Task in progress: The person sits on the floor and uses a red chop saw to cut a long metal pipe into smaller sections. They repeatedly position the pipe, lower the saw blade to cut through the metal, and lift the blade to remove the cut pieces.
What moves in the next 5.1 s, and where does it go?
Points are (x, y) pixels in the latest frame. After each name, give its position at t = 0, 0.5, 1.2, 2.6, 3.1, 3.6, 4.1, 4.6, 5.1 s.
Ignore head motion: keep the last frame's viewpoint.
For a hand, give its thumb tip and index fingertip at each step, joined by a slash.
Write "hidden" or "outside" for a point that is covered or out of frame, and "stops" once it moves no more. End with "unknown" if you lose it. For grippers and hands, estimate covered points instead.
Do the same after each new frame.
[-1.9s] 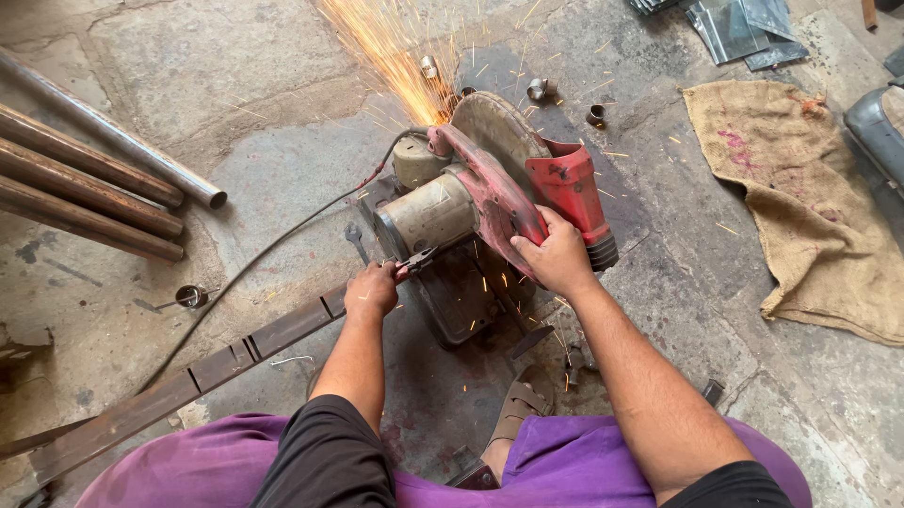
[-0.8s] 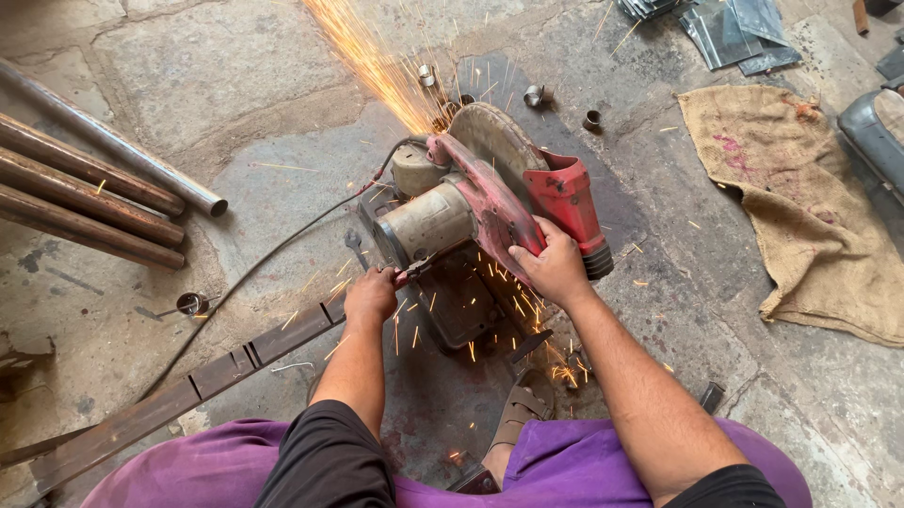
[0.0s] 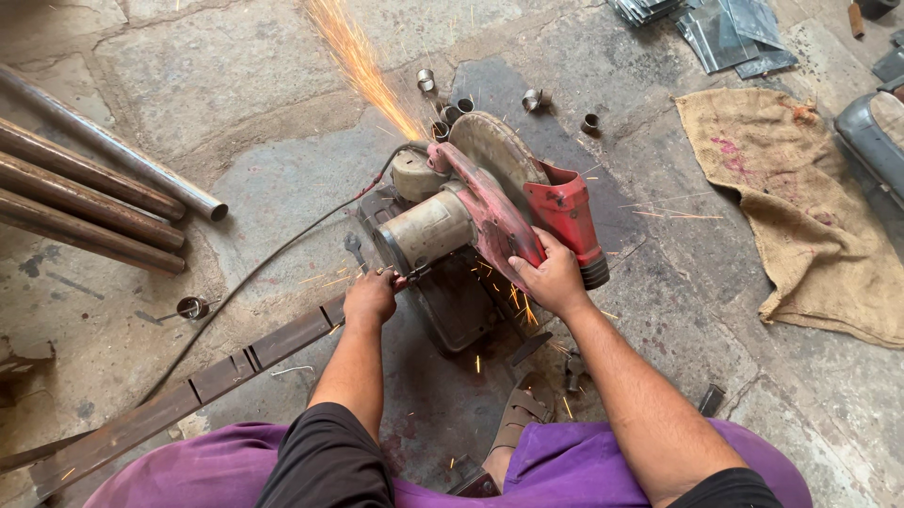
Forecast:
red chop saw: (483, 209) (484, 210) (469, 130) (468, 134) (462, 144) (468, 173) (470, 188) (470, 188) (465, 175)
left hand: (401, 282)/(394, 278) (391, 283)/(394, 277) (401, 280)/(396, 275) (378, 293)/(382, 283) (394, 283)/(398, 276) (396, 283)/(401, 274) (401, 277)/(387, 284) stops
right hand: (513, 259)/(521, 231) (513, 263)/(523, 235) (472, 132)/(481, 126) (471, 138)/(477, 132) (470, 151)/(476, 137) (487, 194)/(496, 170) (498, 238)/(512, 210) (500, 238)/(515, 208) (492, 220)/(507, 189)

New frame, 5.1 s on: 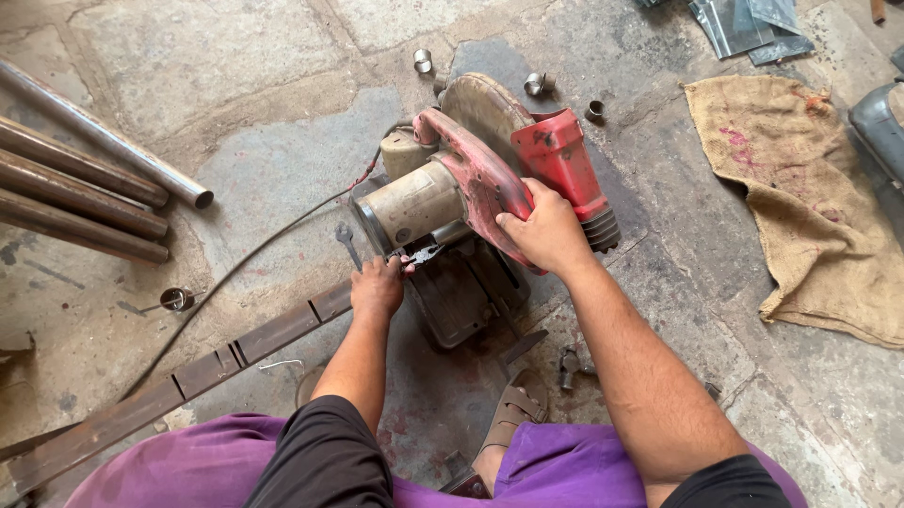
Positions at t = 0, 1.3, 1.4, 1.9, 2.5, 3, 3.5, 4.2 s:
red chop saw: (470, 169) (475, 184) (475, 184) (476, 185) (476, 187) stops
right hand: (499, 218)/(515, 184) (505, 240)/(515, 210) (506, 240)/(516, 211) (506, 241)/(516, 213) (507, 243)/(517, 214) (507, 245)/(518, 215) (509, 247)/(520, 219) (511, 251)/(522, 222)

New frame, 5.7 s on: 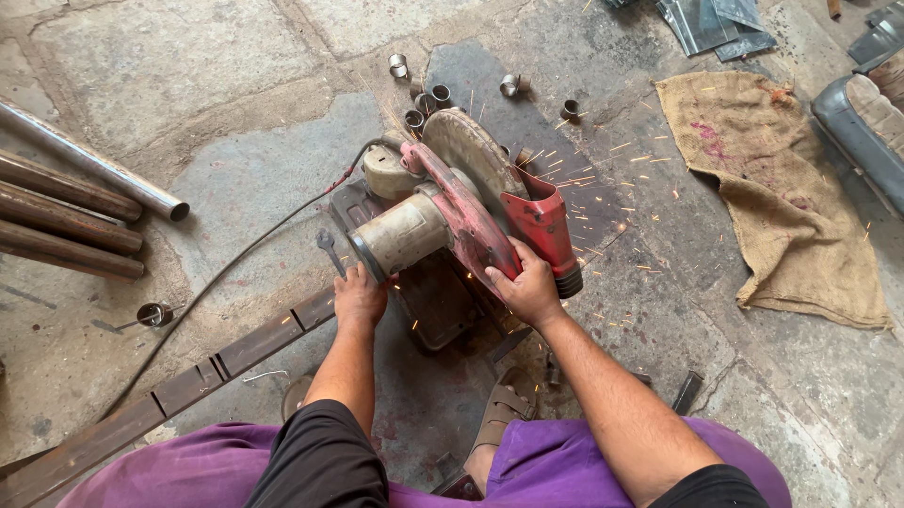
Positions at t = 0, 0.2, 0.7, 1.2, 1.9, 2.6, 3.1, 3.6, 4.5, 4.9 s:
red chop saw: (456, 212) (455, 213) (454, 214) (454, 215) (451, 206) (445, 177) stops
left hand: (396, 277)/(364, 267) (393, 278)/(370, 267) (390, 279)/(367, 263) (386, 283)/(365, 263) (388, 286)/(380, 275) (376, 296)/(373, 281) (375, 293)/(366, 279) (369, 299)/(364, 283) (372, 303)/(370, 291) (374, 293)/(367, 287)
right hand: (489, 269)/(501, 239) (489, 270)/(501, 240) (488, 271)/(499, 241) (489, 274)/(500, 244) (482, 259)/(498, 221) (459, 205)/(464, 179) stops

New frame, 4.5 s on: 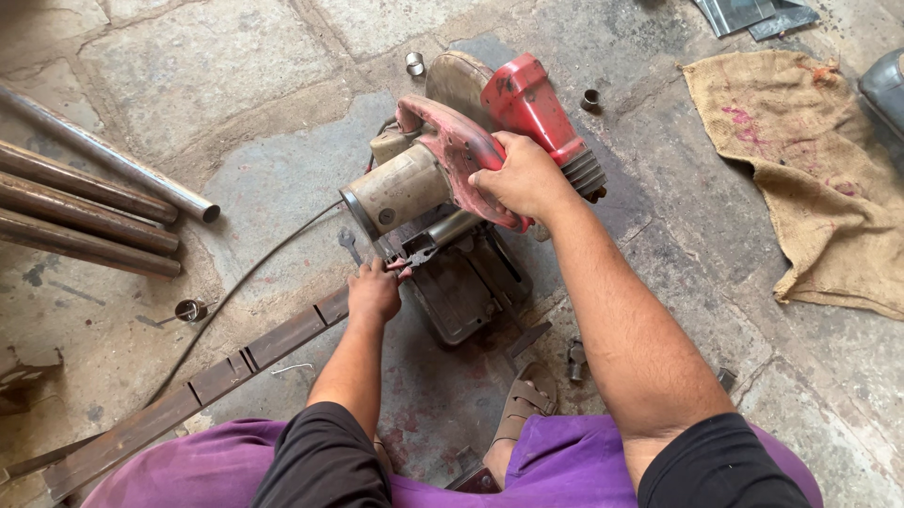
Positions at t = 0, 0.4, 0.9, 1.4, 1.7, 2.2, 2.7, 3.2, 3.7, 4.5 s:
red chop saw: (459, 152) (458, 148) (463, 166) (466, 177) (467, 177) (468, 179) (469, 180) (469, 182) (472, 184) (474, 195)
left hand: (396, 284)/(396, 273) (399, 274)/(393, 268) (407, 268)/(402, 262) (406, 268)/(392, 269) (408, 267)/(393, 269) (408, 268)/(393, 269) (409, 268)/(392, 270) (403, 269)/(393, 269) (414, 264)/(389, 264) (406, 266)/(393, 261)
right hand: (473, 182)/(476, 156) (475, 182)/(477, 154) (496, 213)/(509, 181) (500, 230)/(510, 199) (501, 230)/(510, 200) (501, 233)/(510, 204) (502, 234)/(510, 205) (503, 236)/(510, 209) (504, 240)/(511, 211) (507, 253)/(518, 222)

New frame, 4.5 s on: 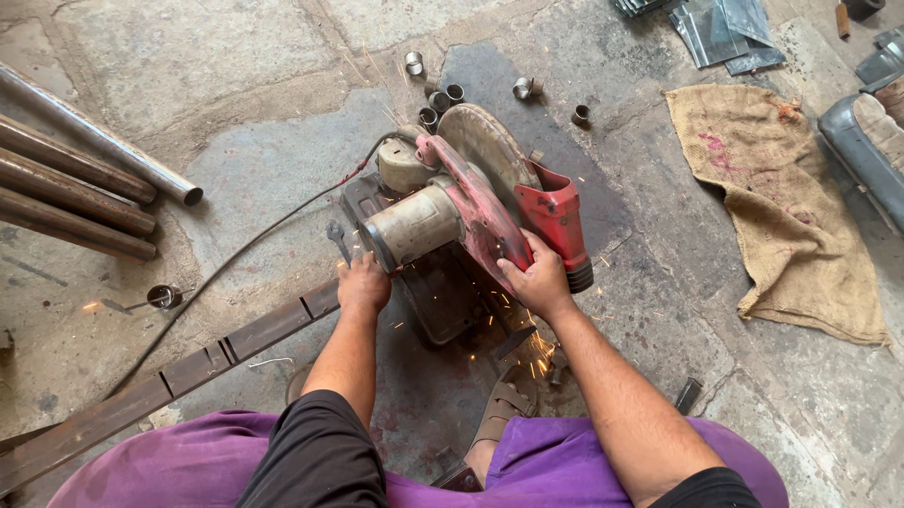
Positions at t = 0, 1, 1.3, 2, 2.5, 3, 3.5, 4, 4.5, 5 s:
red chop saw: (469, 202) (443, 122) (448, 123) (450, 125) (453, 125) (452, 122) (453, 120) stops
red-handled pliers: hidden (426, 275) (418, 270) (374, 255) (381, 257) (389, 226) (372, 258) (384, 240) (372, 227) (386, 239)
short metal pipe: hidden (483, 254) (473, 251) (429, 223) (441, 230) (431, 193) (431, 228) (433, 212) (423, 189) (432, 219)
left hand: (393, 270)/(378, 264) (415, 283)/(412, 276) (407, 279)/(405, 273) (369, 261)/(353, 265) (373, 266)/(363, 269) (385, 238)/(376, 240) (366, 268)/(360, 267) (378, 251)/(369, 251) (363, 246)/(364, 238) (379, 253)/(367, 258)
right hand: (501, 261)/(512, 231) (450, 126)/(456, 119) (453, 128)/(459, 118) (453, 133)/(459, 125) (458, 133)/(462, 122) (457, 131)/(461, 120) (456, 128)/(464, 121) (460, 121)/(466, 114) stops

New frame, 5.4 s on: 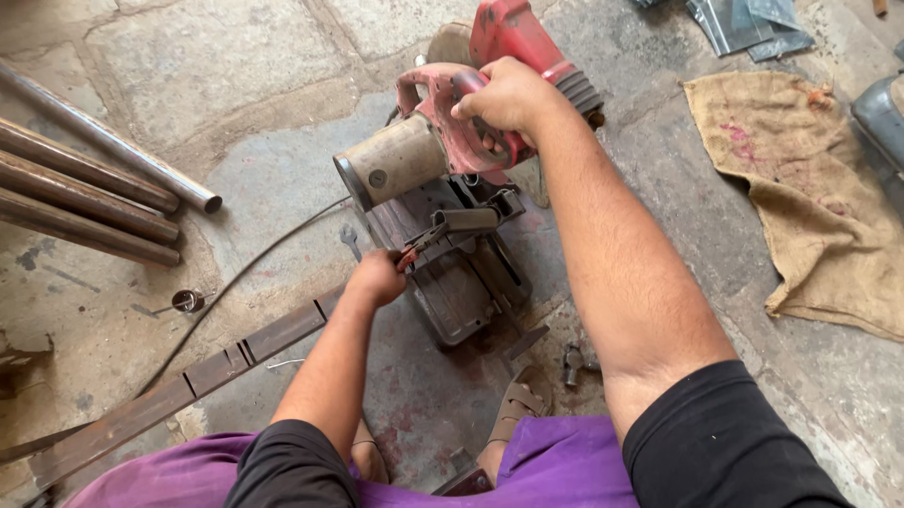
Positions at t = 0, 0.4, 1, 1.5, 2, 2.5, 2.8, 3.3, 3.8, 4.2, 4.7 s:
red chop saw: (453, 111) (453, 116) (453, 115) (456, 115) (451, 119) (457, 118) (458, 120) (452, 121) (452, 140) (462, 163) (466, 167)
red-handled pliers: (415, 247) (444, 274) (460, 264) (433, 257) (435, 254) (422, 252) (430, 258) (430, 255) stops
short metal pipe: (466, 219) (492, 265) (502, 249) (480, 222) (471, 218) (474, 216) (474, 218) (471, 220) (470, 222) hidden hidden
small cut pipe ring: (495, 232) (509, 249) hidden hidden hidden hidden hidden hidden hidden hidden hidden
left hand: (403, 262)/(405, 259) (417, 295)/(420, 288) (456, 275)/(443, 278) (425, 279)/(426, 275) (433, 284)/(436, 286) (411, 278)/(408, 275) (413, 295)/(414, 276) (423, 276)/(415, 267) (426, 267)/(411, 261) stops
right hand: (458, 117)/(466, 108) (458, 120)/(466, 113) (458, 117)/(464, 110) (459, 119)/(465, 110) (459, 128)/(463, 116) (459, 127)/(466, 117) (459, 130)/(467, 123) (459, 134)/(463, 122) (474, 164)/(483, 140) (490, 216)/(502, 187) (492, 221)/(504, 190)

